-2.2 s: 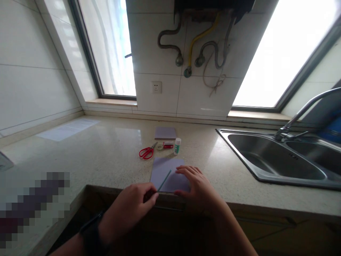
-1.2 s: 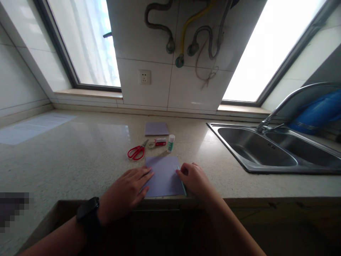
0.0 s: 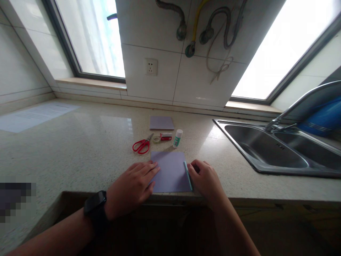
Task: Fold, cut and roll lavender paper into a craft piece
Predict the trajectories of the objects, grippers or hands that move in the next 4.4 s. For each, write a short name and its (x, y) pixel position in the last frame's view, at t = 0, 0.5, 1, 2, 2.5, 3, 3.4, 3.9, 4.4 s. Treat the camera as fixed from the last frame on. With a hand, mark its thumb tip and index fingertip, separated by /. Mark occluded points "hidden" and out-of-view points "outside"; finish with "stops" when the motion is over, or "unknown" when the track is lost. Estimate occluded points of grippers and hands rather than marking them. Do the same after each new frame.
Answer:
teal pen: (188, 176) (188, 176) (178, 174) (164, 182) (162, 186) (159, 186) (159, 187) (161, 187) (162, 185)
left hand: (153, 183)/(161, 169) (153, 183)/(161, 169) (150, 181)/(158, 165) (143, 180)/(159, 171) (143, 179)/(157, 170) (144, 180)/(154, 178) (145, 187)/(153, 184) (147, 185)/(152, 182) (148, 185)/(150, 182)
right hand: (189, 164)/(190, 171) (189, 164)/(189, 170) (179, 174)/(178, 174) (171, 187)/(165, 186) (168, 191)/(161, 189) (169, 191)/(161, 190) (169, 192)/(160, 190) (172, 192)/(167, 189) (174, 189)/(171, 190)

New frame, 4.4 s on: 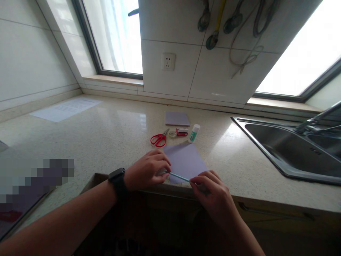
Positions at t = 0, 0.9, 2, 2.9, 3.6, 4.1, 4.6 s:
teal pen: (182, 178) (182, 176) (183, 174) (183, 175) (92, 116) hidden hidden
left hand: (168, 176)/(170, 173) (168, 173)/(169, 172) (168, 173)/(171, 172) (171, 175)/(171, 173) (82, 123)/(77, 122) unknown
right hand: (194, 183)/(191, 184) (195, 182)/(193, 180) (197, 179)/(192, 178) (196, 177)/(194, 180) (201, 181)/(196, 178) (203, 183)/(195, 183) (209, 191)/(203, 172)

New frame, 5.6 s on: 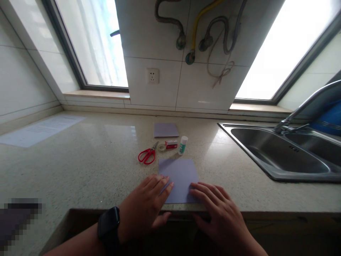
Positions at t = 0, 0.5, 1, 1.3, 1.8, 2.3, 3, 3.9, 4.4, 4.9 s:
lavender paper sheet: (178, 181) (229, 147) (185, 132) (169, 127) (166, 130) hidden hidden hidden hidden hidden
stack of lavender paper: (166, 130) (166, 130) (166, 130) (166, 130) (166, 130) (167, 130) (130, 128) (97, 134) stops
red-handled scissors: (149, 154) (149, 154) (149, 154) (149, 154) (149, 154) (149, 154) (149, 154) (151, 154) (107, 147) (88, 154)
small tape roll: (162, 147) (162, 147) (162, 147) (162, 147) (162, 147) (162, 147) (162, 147) (152, 147) hidden hidden
small red and white box: (171, 145) (171, 145) (171, 145) (171, 145) (171, 145) (171, 145) (171, 145) (154, 141) hidden hidden
green and white glue stick: (182, 146) (182, 146) (182, 146) (182, 146) (182, 146) (182, 144) (183, 137) (160, 146) (123, 143) (104, 147)
left hand: (168, 215)/(174, 187) (168, 211)/(173, 179) (167, 209)/(174, 196) (168, 202)/(173, 193) (168, 180)/(172, 175) (174, 137)/(175, 131) (135, 133)/(137, 128) (152, 173)/(160, 159) (119, 159)/(116, 155) (115, 176)/(111, 182)
right hand: (198, 211)/(191, 194) (253, 156)/(248, 150) unknown

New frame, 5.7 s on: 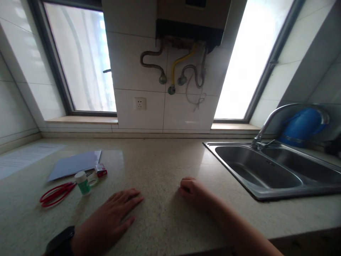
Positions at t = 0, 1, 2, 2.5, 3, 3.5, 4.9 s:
small red and white box: (101, 170) (101, 170) (101, 170) (101, 170) (102, 170) (128, 164) (165, 165)
green and white glue stick: (83, 184) (81, 183) (183, 153) (179, 157) stops
left hand: (132, 217)/(144, 199) (129, 217)/(141, 197) (133, 217)/(144, 199) (132, 217)/(144, 199) (106, 172)/(104, 161) (133, 167)/(129, 160) (99, 185)/(100, 179)
right hand: (182, 191)/(186, 196) (81, 187)/(93, 174) (181, 154)/(184, 155) (176, 161)/(180, 159) (189, 157)/(191, 160) (190, 154)/(191, 157) (187, 158)/(188, 159)

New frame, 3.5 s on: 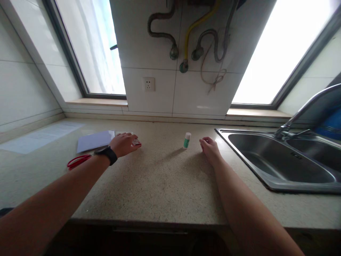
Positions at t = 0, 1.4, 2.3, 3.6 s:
red-handled scissors: (80, 161) (80, 161) (80, 161) (89, 158)
small red and white box: (137, 144) (173, 148) stops
left hand: (141, 146)/(138, 140) (112, 159)/(113, 154) (169, 157)/(168, 147) (95, 158)/(89, 153)
right hand: (199, 139)/(201, 142) (196, 142)/(197, 144) (195, 142)/(196, 145) (194, 144)/(195, 147)

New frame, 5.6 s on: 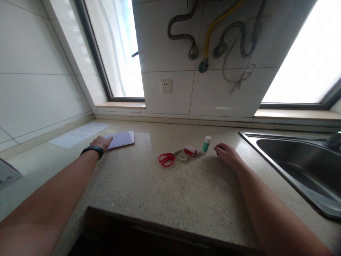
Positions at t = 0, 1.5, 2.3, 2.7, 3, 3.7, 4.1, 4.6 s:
lavender paper sheet: hidden hidden (171, 134) (178, 159) (177, 196) (180, 201) (180, 201) (184, 209)
stack of lavender paper: (119, 140) (168, 139) (175, 139) stops
left hand: (114, 135)/(108, 137) (161, 136)/(158, 134) (162, 130)/(162, 131) (165, 159)/(165, 157) (164, 182)/(163, 169) (164, 195)/(176, 181) (168, 201)/(181, 186) (168, 201)/(182, 197)
right hand: (214, 148)/(215, 151) (214, 147)/(215, 150) (214, 148)/(214, 150) (215, 148)/(215, 151) (217, 149)/(217, 152) (217, 153)/(217, 155) (215, 163)/(216, 165) (208, 244)/(200, 234)

